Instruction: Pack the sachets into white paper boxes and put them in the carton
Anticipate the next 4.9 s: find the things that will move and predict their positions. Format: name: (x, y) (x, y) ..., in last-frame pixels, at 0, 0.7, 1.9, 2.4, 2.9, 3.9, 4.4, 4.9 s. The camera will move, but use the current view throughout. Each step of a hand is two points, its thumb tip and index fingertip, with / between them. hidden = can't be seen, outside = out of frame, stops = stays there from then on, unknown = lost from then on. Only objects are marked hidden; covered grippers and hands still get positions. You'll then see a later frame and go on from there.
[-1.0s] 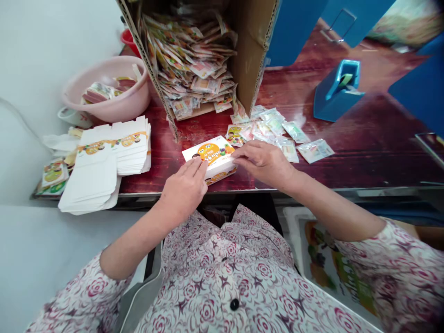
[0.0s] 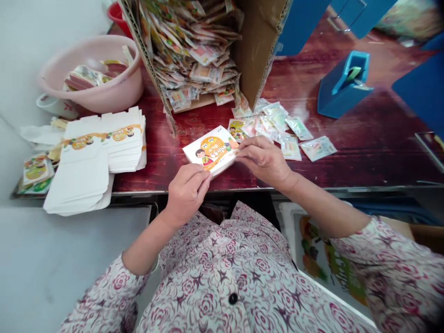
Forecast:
white paper box with orange cartoon print: (212, 153) (211, 148) (233, 137) (232, 139) (231, 140) (228, 141) (232, 145) (282, 153)
left hand: (209, 176)/(211, 175) (206, 176)/(210, 175) (239, 153)/(245, 154) (239, 154)/(244, 153) (238, 156)/(243, 150) (235, 160)/(243, 148) (213, 136)/(213, 123) (263, 165)/(257, 124)
right hand: (237, 156)/(236, 157) (221, 165)/(217, 171) (362, 78)/(363, 85) (369, 81)/(367, 88) (344, 95)/(352, 104) (243, 157)/(253, 164) (257, 144)/(249, 138) (320, 151)/(312, 122)

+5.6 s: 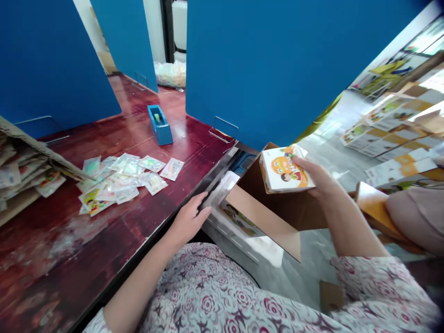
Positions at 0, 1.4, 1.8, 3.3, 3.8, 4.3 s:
left hand: (209, 207)/(209, 193) (228, 206)/(221, 196) (227, 211)/(222, 200) unknown
right hand: (286, 159)/(282, 158) (245, 193)/(248, 194) unknown

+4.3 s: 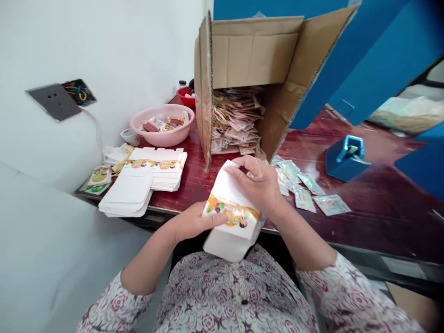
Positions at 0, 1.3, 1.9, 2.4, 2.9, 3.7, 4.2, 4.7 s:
white folding paper box with orange cartoon print: (232, 213) (240, 192) (248, 193) (243, 193) (245, 198) (242, 197) (229, 185) (212, 192)
right hand: (231, 166)/(229, 167) (257, 205)/(253, 199) (260, 192)/(260, 168) (252, 189)/(252, 166) (244, 183)/(243, 182) (243, 185)/(239, 176) (271, 196)/(276, 183) (220, 175)/(211, 173)

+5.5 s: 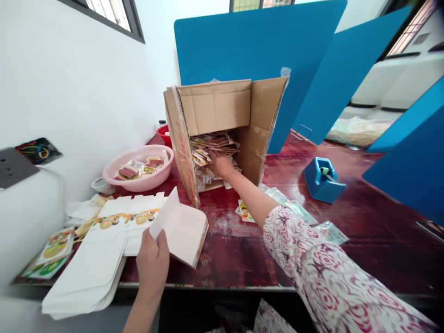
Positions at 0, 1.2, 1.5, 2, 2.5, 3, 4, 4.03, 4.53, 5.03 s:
bunch of colorful sachets: hidden (239, 248) (241, 257) (243, 262) (238, 266) stops
left hand: (160, 230)/(159, 227) (239, 264)/(236, 241) (237, 261)/(234, 266) (235, 264)/(236, 265) (233, 269)/(231, 265) (234, 272)/(237, 265) stops
right hand: (210, 165)/(207, 150) (246, 241)/(240, 245) (242, 218)/(234, 214) (235, 231)/(235, 233) (232, 211)/(226, 208) (244, 234)/(233, 228) (217, 221)/(217, 214) (220, 220)/(219, 215) (226, 226)/(221, 223) (234, 250)/(237, 254)

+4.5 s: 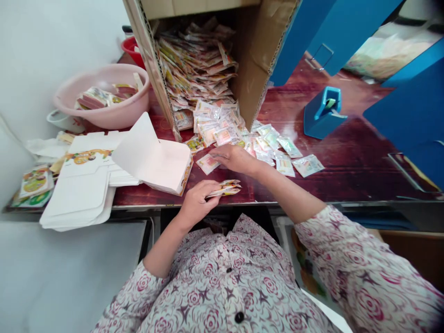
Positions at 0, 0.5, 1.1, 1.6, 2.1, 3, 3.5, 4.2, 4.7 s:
left hand: (217, 193)/(223, 189) (218, 194)/(222, 188) (218, 192)/(220, 185) (219, 193)/(218, 173) (218, 194)/(220, 182) (219, 194)/(218, 176) (218, 192)/(218, 182) (219, 195)/(221, 179) (221, 193)/(221, 170)
right hand: (213, 158)/(208, 157) (220, 177)/(223, 181) (221, 150)/(218, 153) unknown

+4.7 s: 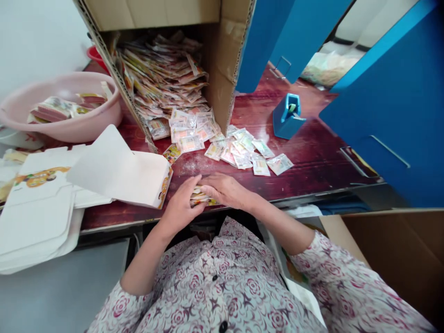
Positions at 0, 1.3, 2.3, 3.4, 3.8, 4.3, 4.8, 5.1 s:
left hand: (203, 201)/(200, 177) (203, 201)/(201, 185) (204, 202)/(198, 182) (203, 199)/(189, 179) (190, 186)/(179, 167) (195, 188)/(191, 169) (126, 225)/(114, 212) (191, 210)/(197, 209)
right hand: (203, 185)/(200, 190) (193, 148)/(190, 147) (190, 148)/(188, 144) (194, 199)/(187, 180) (201, 205)/(184, 172) (205, 202)/(189, 178) (204, 197)/(197, 171) (201, 203)/(192, 177)

